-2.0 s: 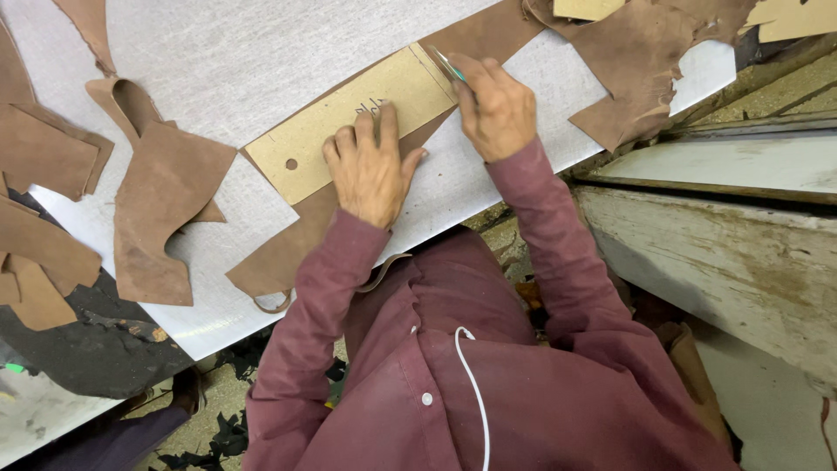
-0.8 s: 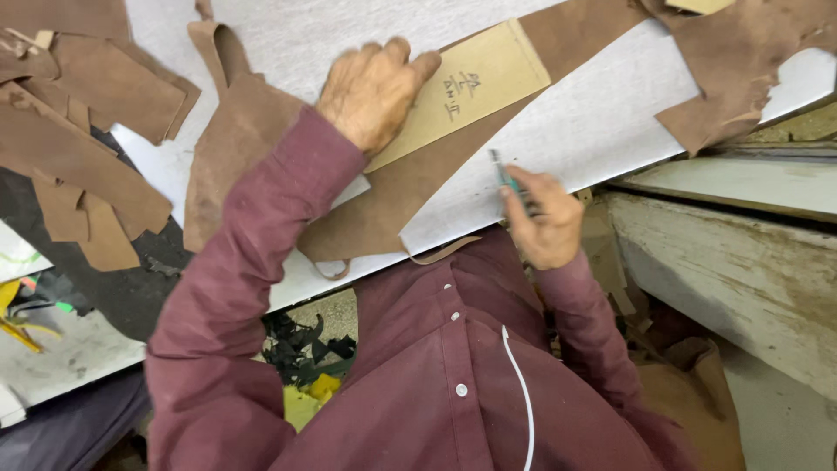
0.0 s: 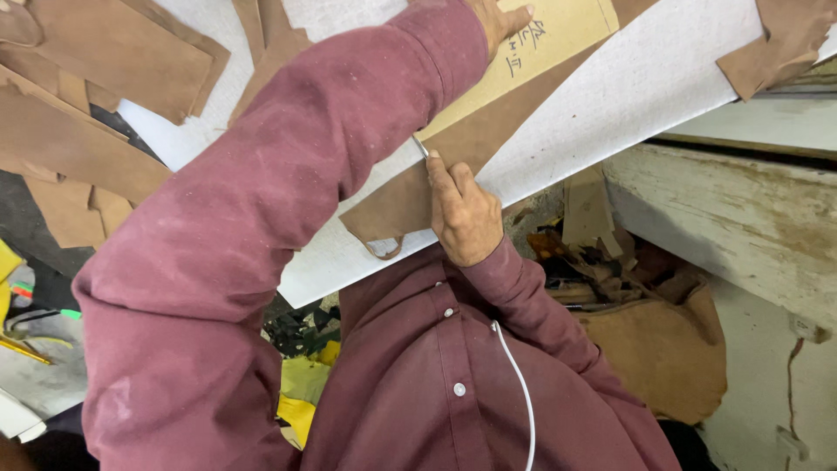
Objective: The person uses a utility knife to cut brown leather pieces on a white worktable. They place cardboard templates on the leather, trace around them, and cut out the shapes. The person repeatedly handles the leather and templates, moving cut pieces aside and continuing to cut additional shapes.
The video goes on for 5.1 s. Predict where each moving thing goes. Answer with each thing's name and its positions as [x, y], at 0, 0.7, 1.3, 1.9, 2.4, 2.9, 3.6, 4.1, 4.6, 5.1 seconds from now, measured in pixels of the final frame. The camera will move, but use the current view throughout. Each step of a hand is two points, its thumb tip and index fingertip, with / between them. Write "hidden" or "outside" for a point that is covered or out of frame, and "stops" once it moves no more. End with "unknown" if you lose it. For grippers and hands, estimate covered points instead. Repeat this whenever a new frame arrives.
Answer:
green utility knife: [426, 153] [521, 94] [623, 120] [580, 148] [595, 136] [502, 17] [730, 0] [379, 111] [508, 205] outside
small rectangular cardboard template: [513, 55] [556, 19] [537, 37] [535, 42] [509, 35] [466, 64] outside outside stops
rectangular brown leather piece: hidden hidden hidden hidden hidden outside [441, 56] [441, 56] [441, 56] [433, 55]
curved brown leather piece: [277, 59] [277, 59] [277, 59] [277, 59] [277, 59] [277, 59] [276, 106] [263, 131] [466, 208] hidden
left hand: [509, 31]/[522, 15] [435, 66]/[492, 32] [424, 70]/[465, 4] [449, 103]/outside [461, 36]/[437, 23] [414, 92]/[396, 64] [320, 135]/[282, 110] [250, 173]/[235, 154] [444, 249]/[415, 169] [373, 132]/[347, 106]
right hand: [439, 183]/[430, 147] [478, 136]/[459, 125] [603, 116]/[627, 79] [562, 132]/[587, 104] [571, 118]/[592, 88] [473, 35]/outside outside [351, 126]/[345, 84] [474, 218]/[463, 193] [496, 6]/outside

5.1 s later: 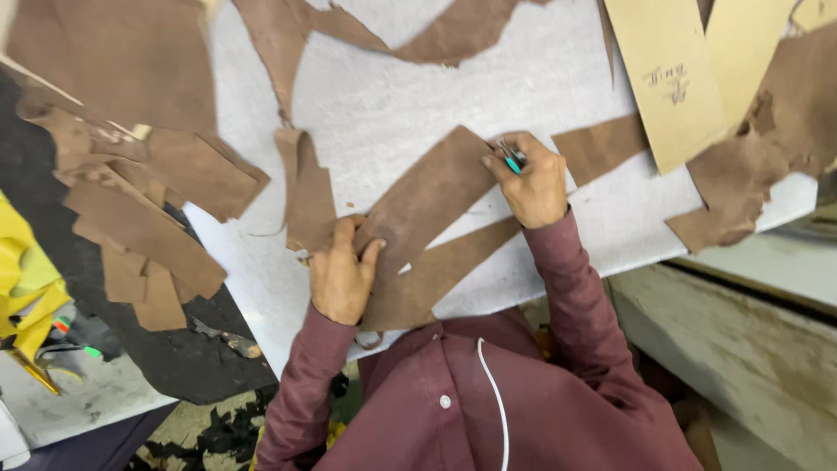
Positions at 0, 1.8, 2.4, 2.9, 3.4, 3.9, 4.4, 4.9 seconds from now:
green utility knife: [510, 158] outside outside outside outside [436, 51] [450, 146] [441, 149]
rectangular brown leather piece: [425, 203] [340, 206] [230, 77] [248, 79] [252, 91] [257, 90] outside outside
left hand: [378, 241]/[360, 220] [349, 237]/[306, 174] [228, 64]/[224, 77] [236, 70]/[225, 67] [228, 83]/[219, 65] [229, 64]/[234, 35] unknown
right hand: [487, 162]/[498, 142] outside outside unknown

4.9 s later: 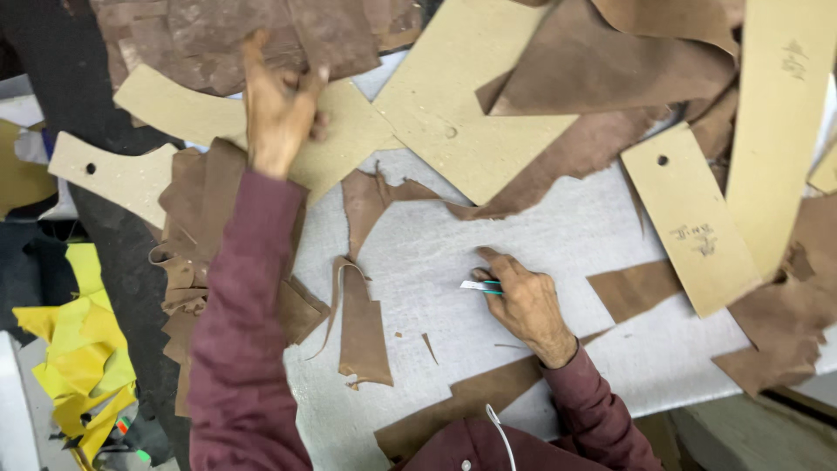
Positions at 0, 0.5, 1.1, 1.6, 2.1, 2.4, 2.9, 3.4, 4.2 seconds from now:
green utility knife: [485, 287] [559, 421] [572, 345] [663, 394] [538, 405] [465, 403] [554, 404] [544, 379] [638, 392]
long tapered leather offcut: [471, 399] [480, 406] [473, 395] [523, 385] [517, 395] [524, 383] [524, 386] [510, 383] [519, 387]
left hand: [323, 81]/[271, 41] [417, 439]/[413, 427] [392, 415]/[371, 413] [426, 371]/[408, 357] [434, 374]/[426, 360] [438, 373]/[431, 350] [425, 383]/[420, 356] [432, 376]/[420, 355] [429, 373]/[421, 358]
right hand: [478, 279]/[483, 256] [547, 398]/[553, 377] [568, 346]/[576, 342] [660, 399]/[666, 385] [549, 410]/[546, 402] [468, 411]/[456, 398] [538, 405]/[530, 390] [553, 384]/[550, 375] [639, 400]/[640, 392]

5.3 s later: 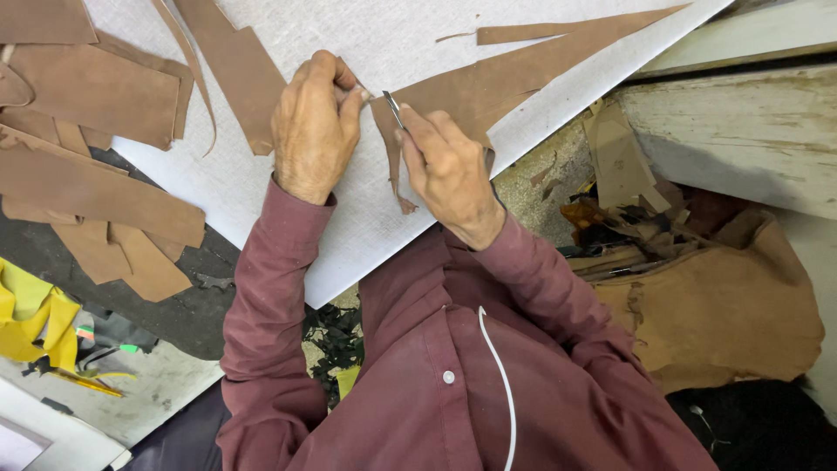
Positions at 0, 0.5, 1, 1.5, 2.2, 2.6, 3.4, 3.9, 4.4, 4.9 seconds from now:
green utility knife: [396, 113] [466, 207] [499, 163] [508, 139] [527, 155] [632, 86] outside outside outside outside
long tapered leather offcut: [477, 89] [475, 95] [395, 87] [127, 231] hidden hidden hidden hidden hidden hidden
wedge-shaped leather strip: outside outside outside outside outside outside outside outside [408, 40] [299, 73]
small triangular leather scrap: hidden hidden [465, 121] [465, 121] [465, 121] [515, 155] hidden hidden hidden hidden
thin leather trimming: hidden hidden [384, 169] [384, 169] [384, 169] [440, 187] hidden hidden hidden hidden
left hand: [358, 90]/[343, 83] [387, 99]/[375, 76] [391, 128]/[365, 103] [155, 255]/[137, 222] [387, 171]/[335, 145] [485, 147]/[480, 144] outside outside [345, 85]/[328, 72] [251, 105]/[236, 117]
right hand: [405, 138]/[405, 111] [454, 203]/[457, 180] [469, 159]/[486, 145] [479, 137]/[493, 127] [507, 145]/[517, 123] [615, 75]/[640, 46] outside outside outside outside

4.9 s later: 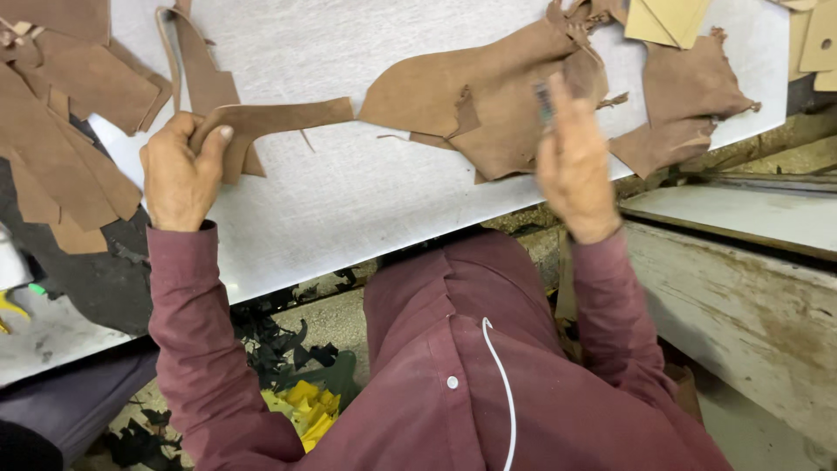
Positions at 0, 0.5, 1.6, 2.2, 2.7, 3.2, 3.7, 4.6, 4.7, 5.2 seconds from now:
green utility knife: [545, 105] [368, 114] [294, 208] [302, 211] [440, 164] [367, 246] [260, 258] [412, 256] [398, 260] [395, 254]
wedge-shaped leather strip: [268, 122] [274, 115] [263, 220] [286, 216] [293, 224] [289, 227] [288, 228] [324, 213] [315, 214] [42, 183]
large ragged leather piece: [490, 98] [463, 134] stops
slim triangular leather scrap: hidden hidden hidden hidden hidden [231, 221] [191, 224] [165, 231] stops
left hand: [224, 131]/[210, 137] [244, 120]/[208, 109] [255, 250]/[206, 212] [269, 262]/[216, 210] [267, 264]/[213, 208] [229, 224]/[212, 220] [222, 240]/[205, 234] [321, 227]/[305, 203] [309, 229]/[298, 213] [69, 201]/[10, 152]
right hand: [547, 127]/[552, 81] [378, 143]/[379, 119] [312, 201]/[295, 197] [258, 239]/[237, 223] [412, 174]/[395, 166] [357, 242]/[358, 229] [275, 270]/[268, 251] [401, 267]/[413, 251] [385, 255]/[403, 237] [380, 237]/[398, 220]

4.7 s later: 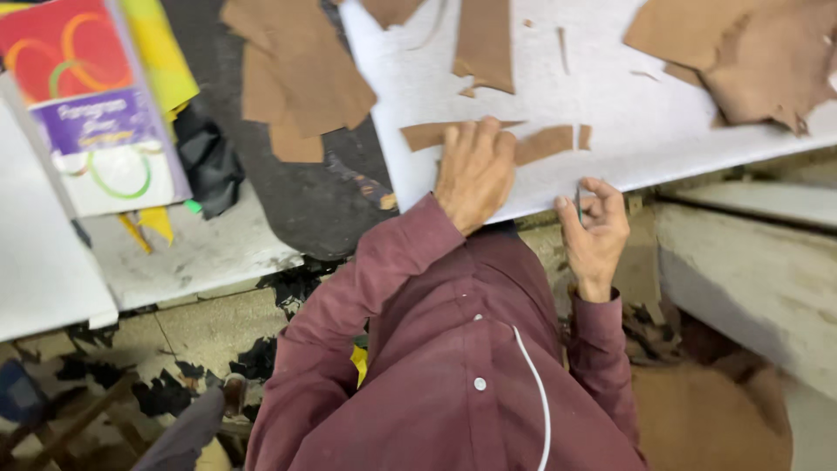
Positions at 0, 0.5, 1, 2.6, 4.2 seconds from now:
green utility knife: [578, 207] [570, 202] [560, 206] [769, 208] [734, 188]
wedge-shaped leather strip: [534, 144] [312, 64] hidden hidden hidden
large ragged leather piece: [739, 52] [739, 52] [739, 52] hidden outside
slim triangular leather scrap: [429, 135] [429, 135] [476, 126] hidden hidden
left hand: [505, 164]/[500, 144] [320, 92]/[274, 26] [448, 162]/[433, 119] unknown
right hand: [564, 201]/[586, 183] [556, 182]/[579, 166] [546, 190]/[568, 171] [686, 213]/[738, 171] [713, 167]/[760, 111]

